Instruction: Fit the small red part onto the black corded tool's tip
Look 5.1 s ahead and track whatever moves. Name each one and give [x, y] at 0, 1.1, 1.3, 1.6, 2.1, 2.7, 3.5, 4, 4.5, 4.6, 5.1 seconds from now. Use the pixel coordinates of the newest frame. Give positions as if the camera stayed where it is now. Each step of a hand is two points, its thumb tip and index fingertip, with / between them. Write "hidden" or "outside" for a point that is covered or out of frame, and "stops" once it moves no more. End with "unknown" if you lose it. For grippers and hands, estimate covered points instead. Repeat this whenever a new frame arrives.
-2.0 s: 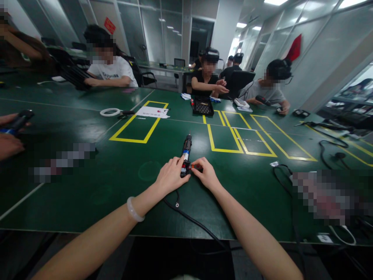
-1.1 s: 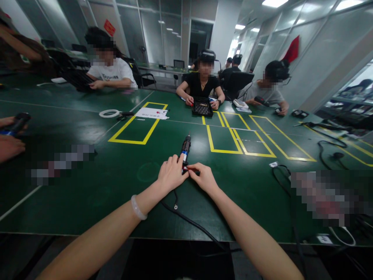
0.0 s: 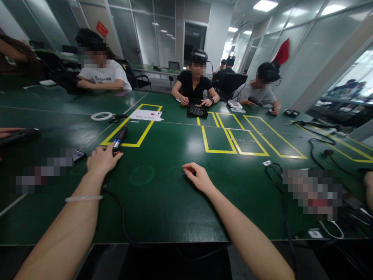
black corded electric screwdriver: [117, 143] [117, 144] [117, 144] [117, 144] [117, 144] [117, 144] [121, 143] [163, 150] [180, 158] stops
left hand: [123, 152]/[115, 145] [153, 152]/[154, 151] [176, 166]/[180, 158] [183, 173]/[186, 162] [182, 173]/[186, 167] [179, 169]/[180, 168] [129, 157]/[120, 149] [167, 167]/[163, 154] [182, 177]/[181, 161] stops
right hand: [187, 171]/[183, 168] [186, 172]/[182, 170] [184, 175]/[181, 168] [182, 179]/[181, 175] [187, 167]/[186, 169] [183, 173]/[185, 169] stops

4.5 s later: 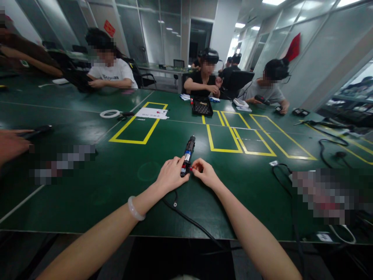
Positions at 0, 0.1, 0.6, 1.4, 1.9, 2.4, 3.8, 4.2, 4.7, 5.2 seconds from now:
black corded electric screwdriver: [188, 155] [188, 155] [188, 155] [188, 155] [187, 154] [153, 143] [124, 138] stops
small red part: [191, 169] [191, 169] [190, 168] hidden hidden hidden hidden [183, 170] [186, 171] [186, 172]
left hand: [188, 174]/[188, 158] [188, 174]/[188, 158] [188, 173]/[187, 158] [187, 170]/[186, 155] [186, 168]/[184, 153] [155, 153]/[149, 143] [140, 143]/[140, 144] [183, 170]/[189, 162] [184, 178]/[188, 166] [183, 174]/[186, 171]
right hand: [193, 171]/[193, 168] [193, 171]/[193, 169] [191, 171]/[191, 170] [189, 171]/[186, 171] [191, 170]/[187, 170] [195, 166]/[192, 167] [194, 167]/[191, 168] [188, 174]/[185, 168] [187, 174]/[186, 171] [188, 170]/[187, 176]

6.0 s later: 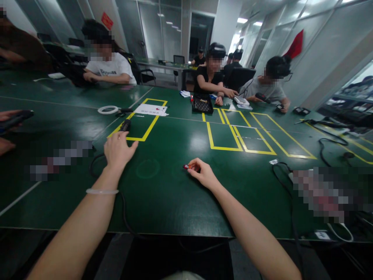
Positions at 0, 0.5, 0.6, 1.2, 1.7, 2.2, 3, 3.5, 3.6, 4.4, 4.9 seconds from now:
black corded electric screwdriver: [122, 133] [121, 135] [125, 136] [180, 150] [185, 154] [185, 153] [143, 139] [129, 136] stops
left hand: [139, 142]/[130, 135] [131, 147]/[120, 141] [134, 148]/[124, 142] [180, 168]/[179, 153] [187, 172]/[186, 156] [187, 170]/[185, 155] [145, 151]/[140, 140] [133, 148]/[127, 142] [133, 149]/[127, 144] [163, 150]/[166, 150] [185, 165]/[190, 158]
right hand: [188, 170]/[188, 167] [189, 170]/[188, 167] [189, 170]/[188, 167] [191, 169]/[191, 167] [189, 171]/[188, 167] [190, 170]/[186, 169] [195, 166]/[191, 166] [195, 166]/[191, 167] [195, 166]/[191, 167] [193, 167]/[189, 166] [187, 172]/[186, 169]

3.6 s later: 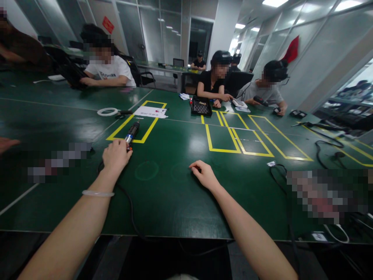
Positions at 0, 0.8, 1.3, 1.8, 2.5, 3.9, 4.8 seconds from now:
black corded electric screwdriver: [129, 138] [128, 138] [128, 138] [128, 138] [128, 138] [182, 154] [186, 156]
left hand: [133, 151]/[127, 146] [162, 153]/[165, 152] [183, 167]/[189, 160] [186, 171]/[188, 170] [170, 155]/[171, 152] [182, 173]/[181, 156] [185, 175]/[185, 158]
right hand: [193, 168]/[190, 169] [192, 169]/[188, 168] [185, 174]/[184, 171] [189, 167]/[189, 169] [189, 171]/[190, 168] stops

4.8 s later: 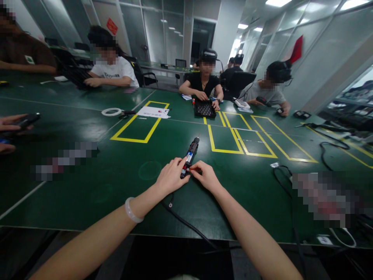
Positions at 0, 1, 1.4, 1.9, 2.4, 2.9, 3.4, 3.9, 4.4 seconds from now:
black corded electric screwdriver: [189, 156] [171, 146] [135, 139] [129, 139] stops
small red part: [189, 170] hidden hidden hidden [165, 151] [191, 171] [193, 166] [191, 167] [190, 167]
left hand: [188, 175]/[188, 159] [170, 159]/[167, 147] [139, 148]/[131, 141] [132, 147]/[125, 147] [166, 151]/[169, 149] [192, 169]/[195, 159] [191, 172]/[194, 165] [190, 170]/[190, 168] [136, 147]/[125, 139]

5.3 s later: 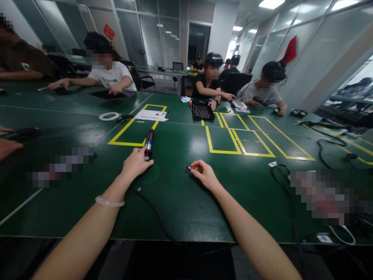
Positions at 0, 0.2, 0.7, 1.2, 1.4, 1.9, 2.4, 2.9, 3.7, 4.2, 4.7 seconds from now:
black corded electric screwdriver: [149, 145] [168, 150] [186, 157] [186, 158] [186, 157] [185, 158] [185, 157] [182, 155] [129, 141] [126, 141] [126, 141]
small red part: [189, 168] [189, 168] [192, 168] [190, 169] [187, 170] [186, 170] [184, 171] hidden hidden [128, 151] [162, 153]
left hand: [154, 159]/[147, 149] [169, 166]/[165, 152] [187, 176]/[185, 160] [186, 176]/[184, 160] [186, 176]/[184, 160] [185, 175]/[184, 160] [185, 173]/[184, 159] [182, 168]/[179, 155] [135, 148]/[124, 145] [133, 151]/[124, 148] [162, 152]/[164, 151]

